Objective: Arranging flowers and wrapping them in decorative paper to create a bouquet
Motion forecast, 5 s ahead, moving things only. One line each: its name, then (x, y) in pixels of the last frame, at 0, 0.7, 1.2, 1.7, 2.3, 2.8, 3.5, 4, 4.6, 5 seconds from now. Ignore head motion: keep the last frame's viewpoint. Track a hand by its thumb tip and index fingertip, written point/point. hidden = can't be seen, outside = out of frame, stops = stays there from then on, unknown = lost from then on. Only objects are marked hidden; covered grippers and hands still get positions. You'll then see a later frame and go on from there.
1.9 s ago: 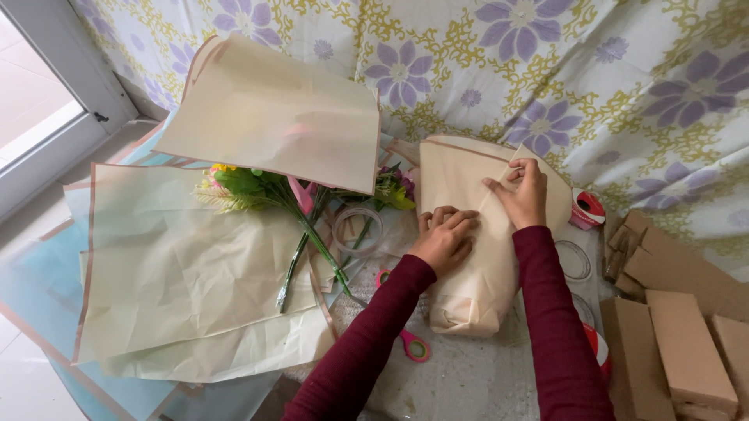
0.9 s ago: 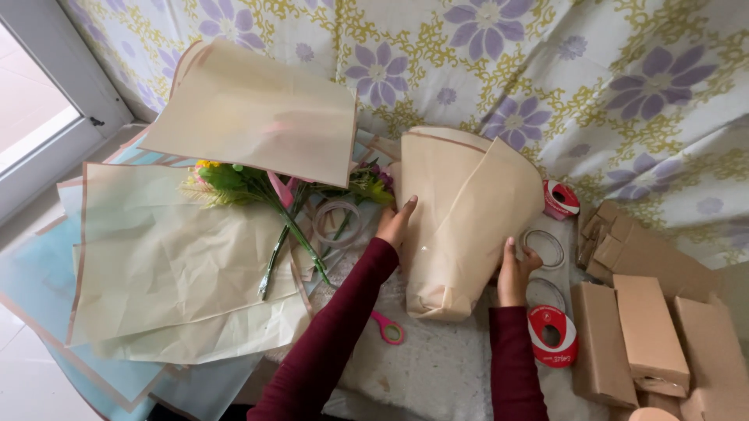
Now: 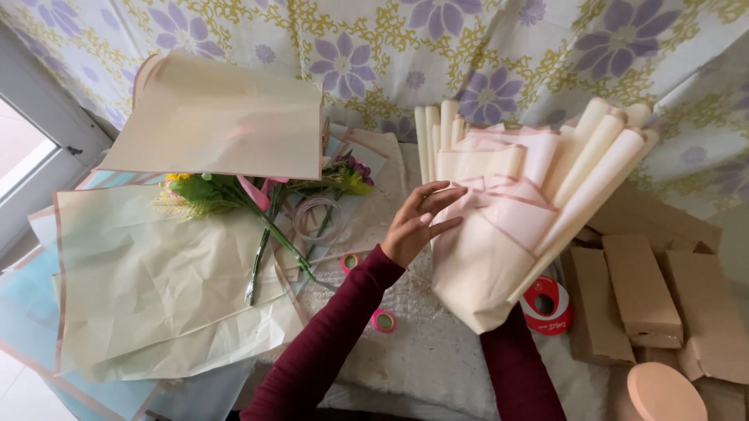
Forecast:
bouquet wrapped in cream and pink paper: (515, 210) (515, 212) (476, 167) (463, 161) (462, 164) (467, 159) (461, 172) (458, 180) (470, 162) (469, 163)
left hand: (430, 217)/(446, 181) (451, 278)/(462, 242) (439, 248)/(431, 214) (429, 251)/(427, 208) (428, 252)/(426, 216) (430, 251)/(429, 210) (431, 258)/(430, 215) (427, 267)/(425, 229) (434, 260)/(428, 213) (430, 260)/(429, 215)
right hand: (511, 212)/(499, 210) (529, 230)/(493, 216) (538, 225)/(499, 204) (492, 248)/(476, 236) (489, 244)/(478, 224) (490, 238)/(480, 218) (487, 261)/(474, 250) (481, 260)/(471, 247) (492, 245)/(477, 226) (490, 257)/(472, 238)

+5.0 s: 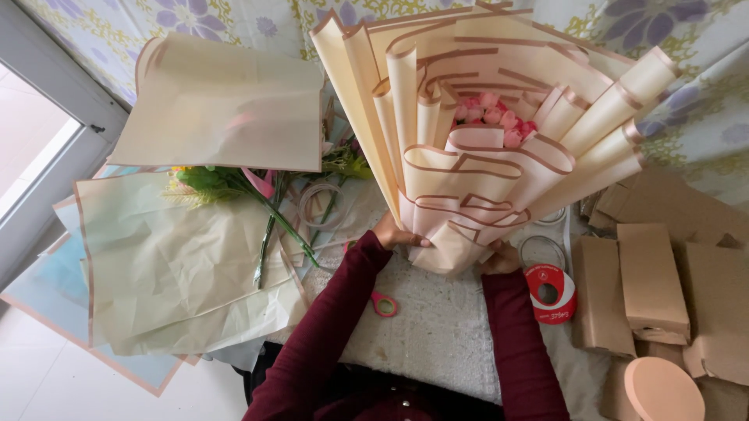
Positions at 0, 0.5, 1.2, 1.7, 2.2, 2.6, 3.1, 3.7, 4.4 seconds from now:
bouquet wrapped in cream and pink paper: (477, 146) (459, 167) (451, 167) (347, 134) stops
small square cream wrapping sheet: (225, 108) (225, 108) (225, 108) (225, 108) (274, 134) (467, 112) (449, 154) (432, 172) (428, 187)
left hand: (431, 248)/(433, 200) (433, 216)/(431, 201) (422, 205)/(408, 203) (244, 191)/(257, 199) (248, 191)/(227, 185) (334, 136)/(319, 144) (369, 181)/(352, 189) (372, 215)/(370, 181) (401, 229)/(394, 203)
right hand: (498, 239)/(481, 220) (478, 220)/(478, 207) (486, 198)/(495, 199) (334, 206)/(337, 171) (376, 114)/(385, 114) (565, 119)/(575, 105) (511, 186)/(538, 181) (508, 216)/(515, 206) (458, 188)/(460, 183)

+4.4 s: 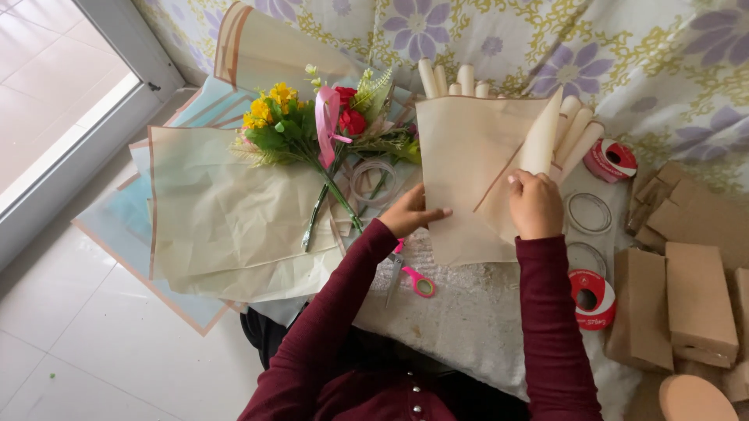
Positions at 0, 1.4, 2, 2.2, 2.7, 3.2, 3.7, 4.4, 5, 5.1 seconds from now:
small square cream wrapping sheet: (486, 175) (485, 200) stops
large crumpled cream wrapping sheet: (236, 205) (239, 195) (243, 196) (248, 193) (258, 194) (260, 192) (232, 203) (234, 202) (244, 202) (244, 200)
left hand: (454, 212)/(449, 187) (221, 212)/(215, 213) (196, 239)/(184, 236) (213, 248)/(186, 239) (208, 262)/(207, 241) (205, 265)/(207, 244) (205, 255)/(170, 229) (210, 255)/(176, 233) (245, 245)/(217, 218) (253, 243)/(228, 216)
right hand: (514, 181)/(515, 177) (246, 266)/(242, 234) (218, 251)/(226, 246) (216, 247)/(227, 245) (246, 212)/(250, 211) (264, 190)/(266, 190) (236, 224)/(220, 228) (213, 226)/(215, 225) (258, 200)/(248, 189) (248, 202)/(230, 199)

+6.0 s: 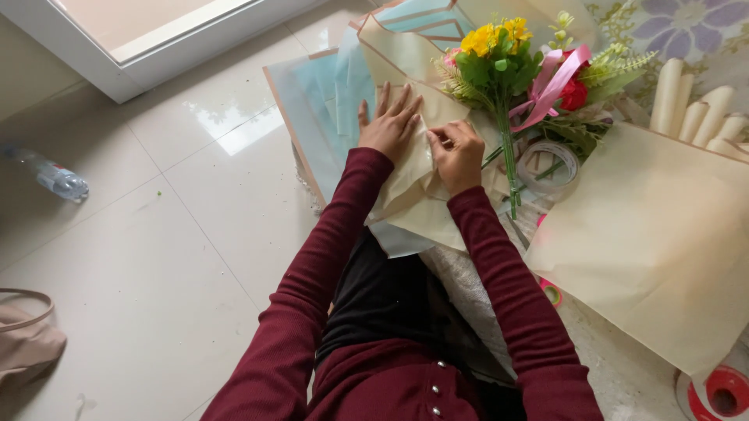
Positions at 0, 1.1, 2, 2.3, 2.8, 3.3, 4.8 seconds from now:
small square cream wrapping sheet: (646, 240) (646, 240) (636, 239) (649, 242) (657, 268) (669, 267) (543, 230)
left hand: (419, 116)/(423, 97) (473, 140)/(486, 124) (609, 334)/(729, 328) (653, 348)/(721, 334) (711, 347)/outside (693, 328)/(740, 295) (568, 307)/(578, 261)
right hand: (429, 133)/(431, 130) (569, 175)/(574, 172) outside outside outside outside (649, 234)/(726, 216)

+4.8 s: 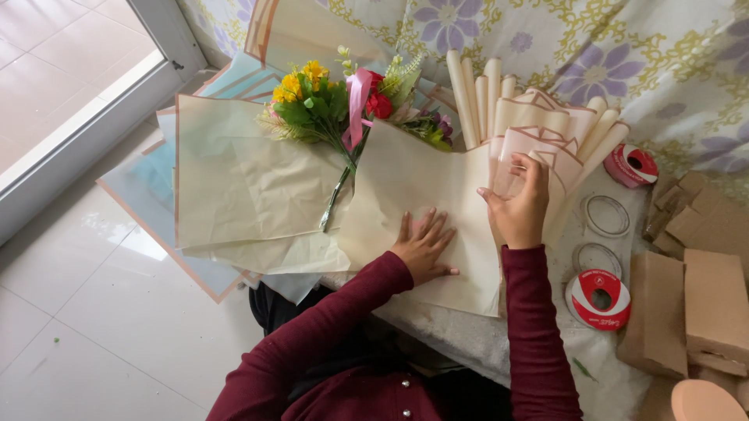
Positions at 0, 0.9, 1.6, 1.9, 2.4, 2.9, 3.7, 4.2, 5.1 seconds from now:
bouquet wrapped in cream and pink paper: (532, 140) (535, 161) (585, 174) (593, 180) (585, 183) stops
small square cream wrapping sheet: (424, 216) (423, 218) (423, 218) (423, 218) (457, 255) (442, 234) (435, 240) (431, 242) (431, 246)
left hand: (459, 274)/(455, 231) (516, 175)/(472, 156) (562, 187)/(547, 177) (563, 215)/(526, 168) (469, 247)/(453, 202) (427, 206)/(404, 178) (478, 183)/(466, 187) (458, 190)/(465, 165) (451, 238)/(461, 184)
right hand: (481, 189)/(516, 155) (572, 182)/(603, 175) (622, 208)/(655, 214) (631, 206)/(671, 211) (557, 251)/(595, 233) (487, 229)/(511, 192) (468, 239)/(474, 193) (450, 239)/(461, 203) (458, 226)/(464, 211)

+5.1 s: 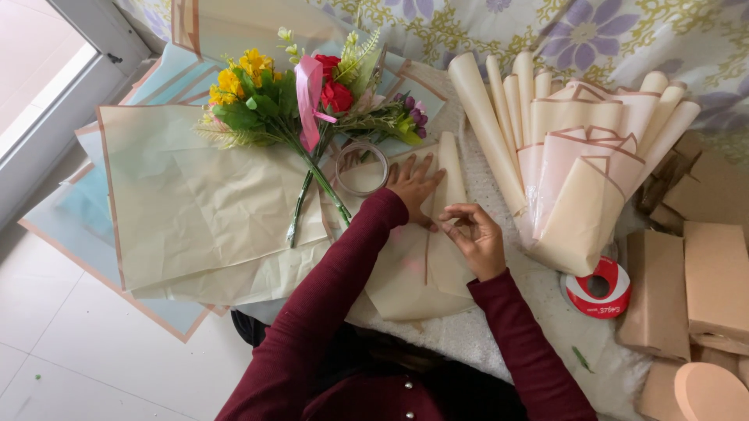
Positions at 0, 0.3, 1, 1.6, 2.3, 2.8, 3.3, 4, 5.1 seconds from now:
small square cream wrapping sheet: (415, 240) (409, 238) (401, 231) (412, 229) (411, 227) (401, 234) (403, 231) (400, 235) (505, 235)
left hand: (436, 233)/(442, 172) (432, 239)/(439, 177) (420, 247)/(434, 180) (425, 252)/(433, 181) (424, 253)/(433, 180) (420, 252)/(434, 181) (420, 247)/(433, 180) (425, 249)/(438, 172) (433, 149)/(431, 134)
right hand: (441, 226)/(446, 209) (440, 223)/(446, 202) (428, 228)/(427, 205) (429, 227)/(427, 204) (422, 228)/(439, 186) (428, 207)/(438, 187) (425, 223)/(435, 198) (444, 198)/(446, 191) (526, 240)/(532, 215)

